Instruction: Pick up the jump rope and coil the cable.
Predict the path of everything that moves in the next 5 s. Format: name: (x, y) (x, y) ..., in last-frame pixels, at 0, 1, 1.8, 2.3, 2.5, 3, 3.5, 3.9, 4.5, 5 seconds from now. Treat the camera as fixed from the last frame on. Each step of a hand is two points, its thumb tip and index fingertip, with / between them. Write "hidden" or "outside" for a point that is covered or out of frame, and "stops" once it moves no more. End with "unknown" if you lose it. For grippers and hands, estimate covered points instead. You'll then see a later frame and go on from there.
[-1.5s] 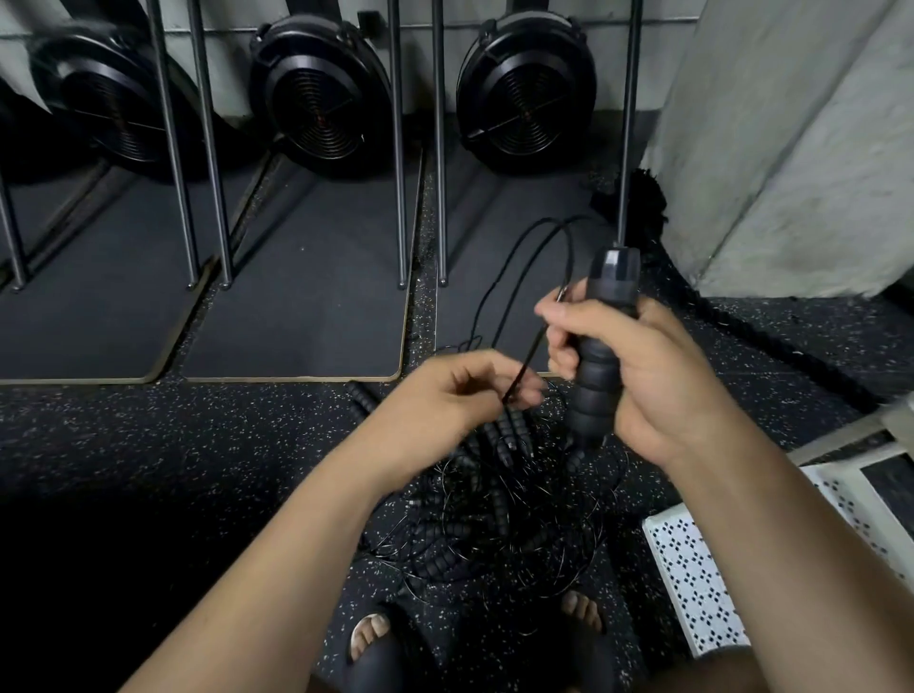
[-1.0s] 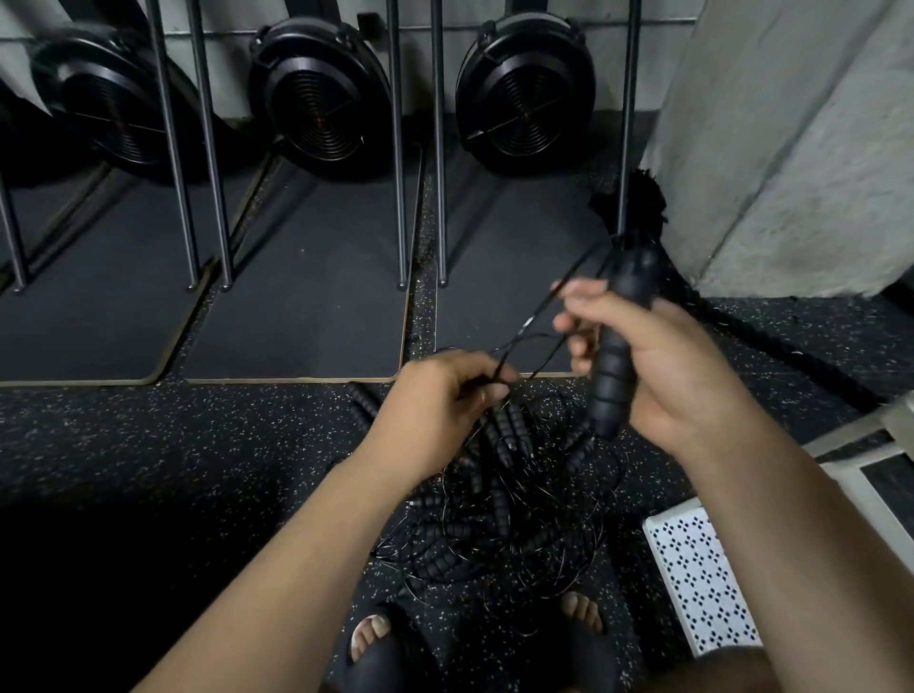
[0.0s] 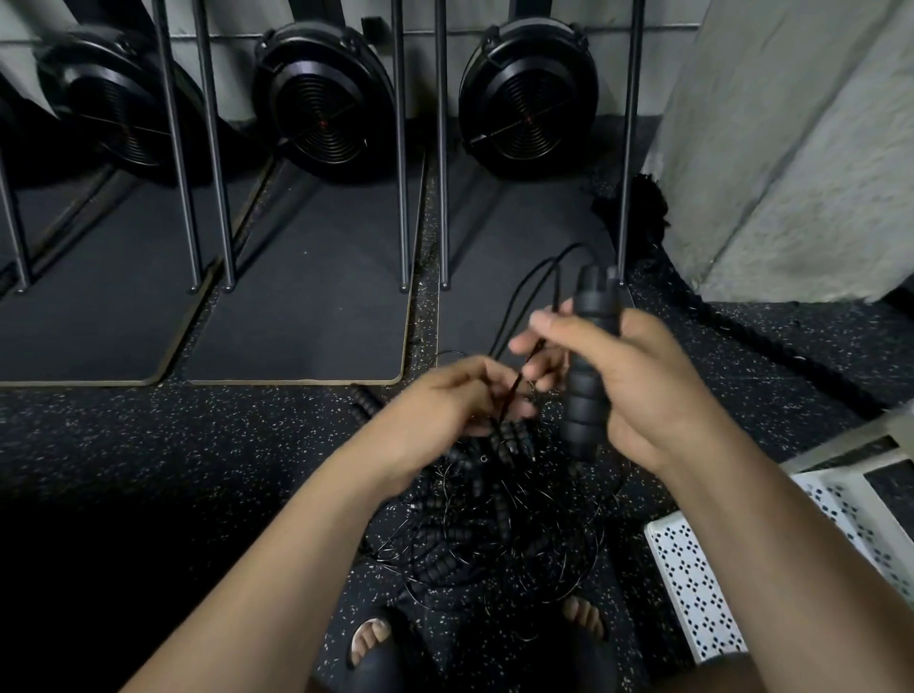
black jump rope with foam handles: (583, 364) (530, 389) (561, 376) (588, 399) (582, 410) (526, 404) (501, 397) (500, 395) (506, 387) (517, 349)
left hand: (485, 398)/(517, 395) (485, 343)/(484, 368) (485, 372)/(487, 366) (558, 426)/(551, 398) (554, 431)/(554, 407) (485, 345)/(491, 329) (464, 332)/(476, 317) (458, 332)/(467, 317) (450, 313)/(448, 336) (492, 370)/(504, 401)
right hand: (536, 325)/(539, 331) (508, 430)/(498, 415) (517, 358)/(519, 361) (588, 291)/(591, 295) (581, 299)/(580, 308) (544, 350)/(527, 361) (517, 366)/(508, 345) (513, 366)/(504, 337) (479, 448)/(478, 397) (488, 426)/(501, 360)

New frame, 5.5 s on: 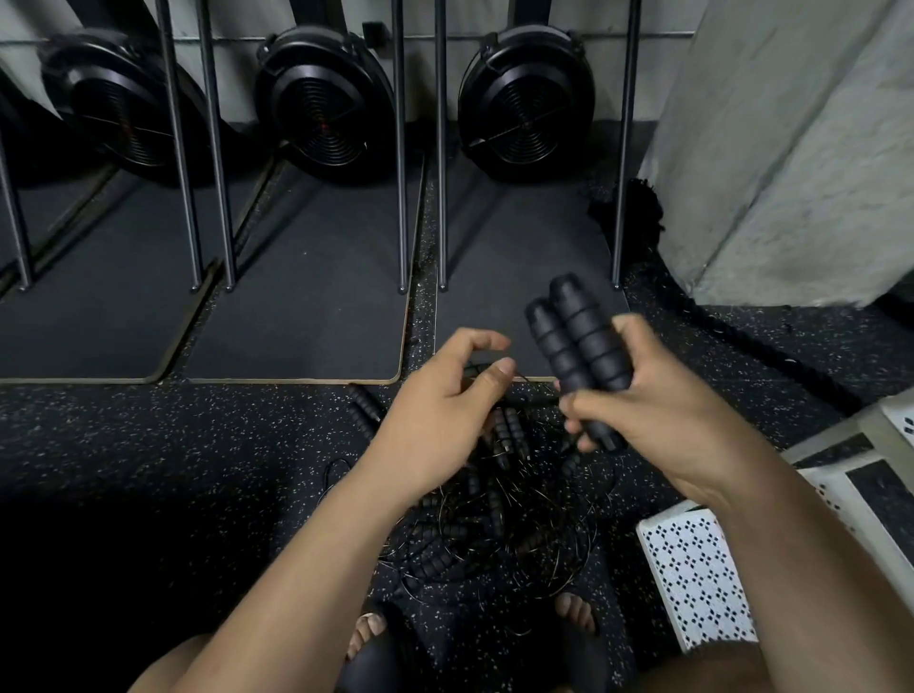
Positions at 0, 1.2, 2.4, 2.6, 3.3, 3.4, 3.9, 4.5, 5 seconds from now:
black jump rope with foam handles: (580, 350) (544, 424) (562, 333) (561, 341) (513, 436) (527, 379) (575, 318) (510, 492) (519, 363)
left hand: (506, 360)/(510, 350) (521, 384)/(501, 314) (498, 356)/(499, 311) (502, 364)/(505, 313) (491, 355)/(505, 378) (480, 367)/(491, 420) (495, 353)/(505, 340) (499, 359)/(491, 324) (478, 363)/(495, 377)
right hand: (567, 406)/(580, 346) (552, 484)/(534, 424) (541, 386)/(568, 345) (549, 390)/(567, 352) (545, 522)/(486, 443) (539, 466)/(498, 399) (552, 376)/(597, 320) (542, 545)/(521, 466) (543, 430)/(531, 356)

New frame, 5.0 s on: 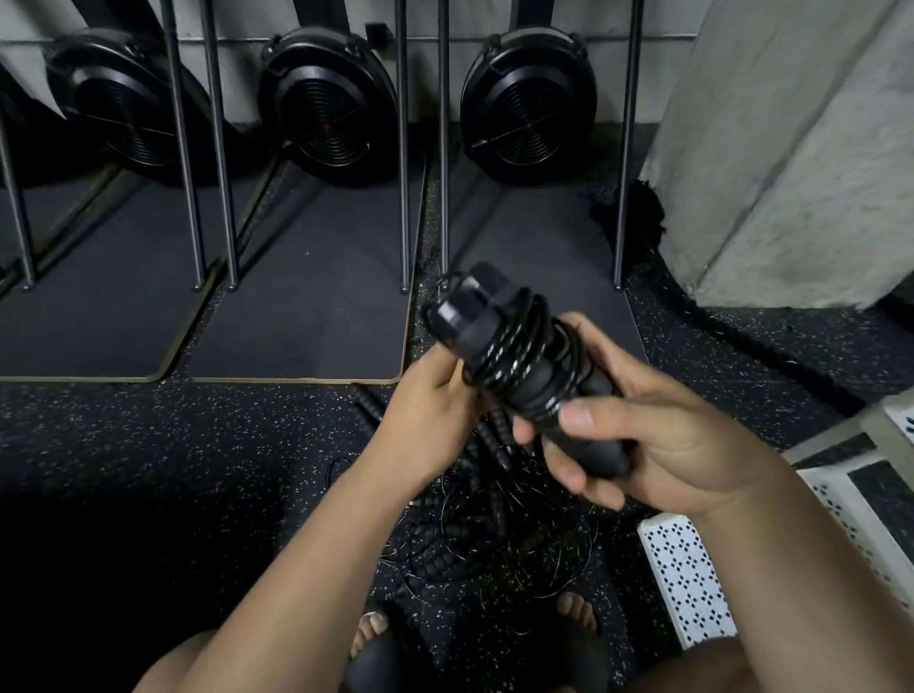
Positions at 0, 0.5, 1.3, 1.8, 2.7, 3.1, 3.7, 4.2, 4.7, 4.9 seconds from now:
black jump rope with foam handles: (526, 360) (589, 323) (504, 507) (568, 322) (481, 532) (505, 335) (522, 377) (575, 338) (581, 322) (564, 323)
left hand: (484, 360)/(501, 374) (528, 386)/(525, 317) (525, 370)/(519, 341) (528, 375)/(523, 338) (537, 434)/(542, 372) (505, 360)/(513, 379) (489, 414)/(521, 409) (509, 380)/(539, 386) (509, 397)/(532, 410) (503, 398)/(528, 404)
right hand: (551, 426)/(539, 353) (564, 358)/(605, 308) (572, 571)/(494, 448) (566, 357)/(574, 332) (530, 559)/(484, 494) (542, 359)/(491, 359) (521, 451)/(520, 371) (551, 364)/(548, 335) (540, 351)/(584, 314) (526, 350)/(576, 320)

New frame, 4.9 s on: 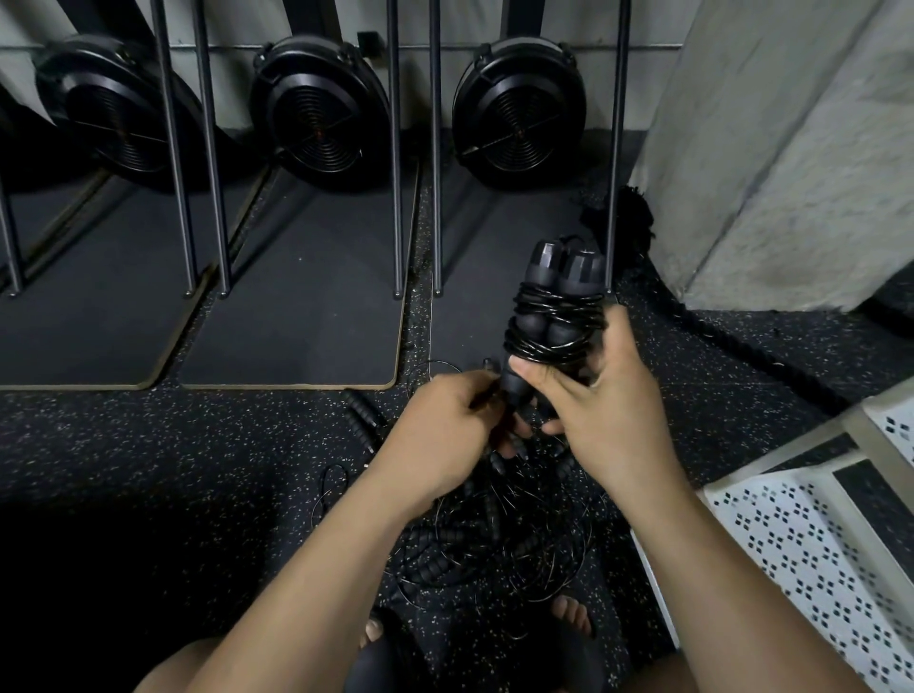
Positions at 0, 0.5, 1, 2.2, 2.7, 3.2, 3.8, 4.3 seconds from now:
black jump rope with foam handles: (554, 329) (533, 326) (511, 336) (457, 404) (475, 413) (504, 388) hidden hidden
left hand: (496, 403)/(520, 408) (492, 402)/(519, 402) (476, 396)/(506, 386) (415, 316)/(438, 345) (437, 352)/(466, 365) (454, 286)/(426, 270) unknown
right hand: (517, 356)/(566, 326) (505, 367)/(557, 334) (495, 378)/(532, 334) (491, 370)/(471, 407) (550, 372)/(524, 388) (558, 334)/(519, 362) unknown

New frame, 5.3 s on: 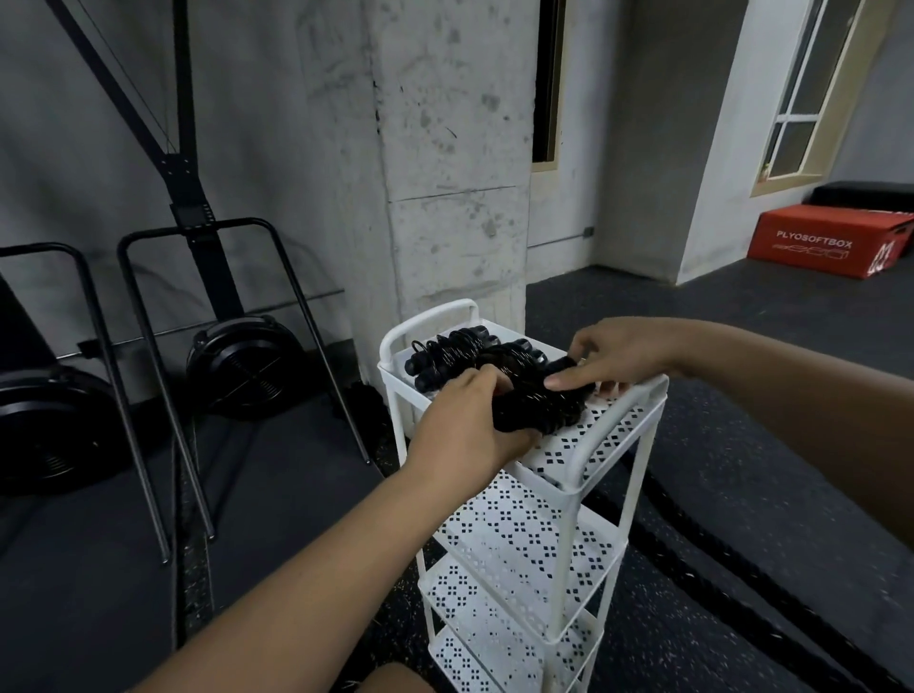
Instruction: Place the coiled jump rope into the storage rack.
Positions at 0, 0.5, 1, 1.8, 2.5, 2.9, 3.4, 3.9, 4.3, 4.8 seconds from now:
black jump rope with foam handles: hidden hidden hidden (301, 630) (299, 621) (267, 573) (211, 496) (230, 521) (161, 596) (169, 608)
left hand: (542, 431)/(513, 389) (367, 464)/(361, 457) (263, 625)/(263, 621) (284, 676)/(287, 672) (267, 662)/(267, 657) (278, 640)/(274, 627) (216, 651)/(222, 654) (152, 619)/(170, 627) (97, 588)/(123, 583) (108, 575)/(139, 569)
right hand: (545, 384)/(573, 375) (390, 401)/(402, 375) (283, 580)/(292, 571) (320, 635)/(326, 633) (302, 638)/(311, 627) (262, 578)/(277, 574) (195, 492)/(198, 495) (223, 521)/(234, 515) (166, 612)/(175, 582) (132, 653)/(133, 648)

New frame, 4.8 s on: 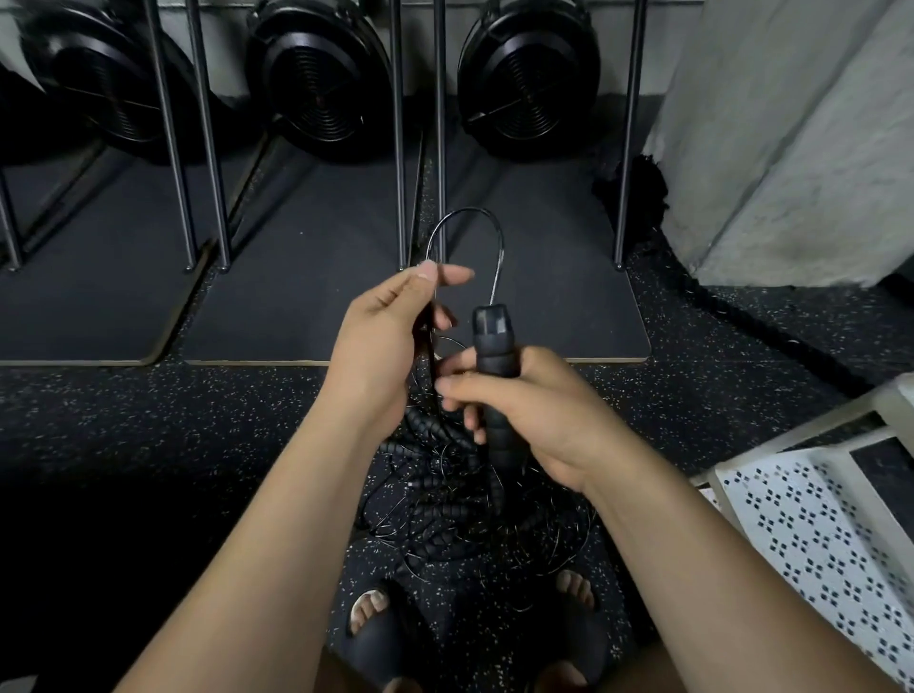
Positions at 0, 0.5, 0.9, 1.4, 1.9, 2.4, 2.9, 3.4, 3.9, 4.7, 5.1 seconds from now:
black jump rope with foam handles: (493, 357) (480, 352) (624, 305) (598, 340) (527, 340) (628, 306) (634, 311) (522, 352) (599, 321) (544, 356) (511, 362)
left hand: (430, 268)/(463, 280) (454, 279)/(490, 292) (519, 331)/(540, 372) (523, 359)/(522, 375) (434, 283)/(448, 289) (531, 404)/(545, 400) (547, 386)/(543, 390) (456, 297)/(461, 295) (512, 330)/(533, 364) (493, 319)/(504, 332) (456, 297)/(472, 314)
right hand: (443, 391)/(441, 382) (442, 393)/(442, 398) (568, 282)/(575, 283) (549, 346)/(545, 332) (503, 386)/(506, 383) (581, 274)/(594, 272) (584, 290)/(584, 277) (499, 410)/(491, 402) (542, 318)/(544, 311) (500, 383)/(493, 368) (474, 392)/(482, 388)

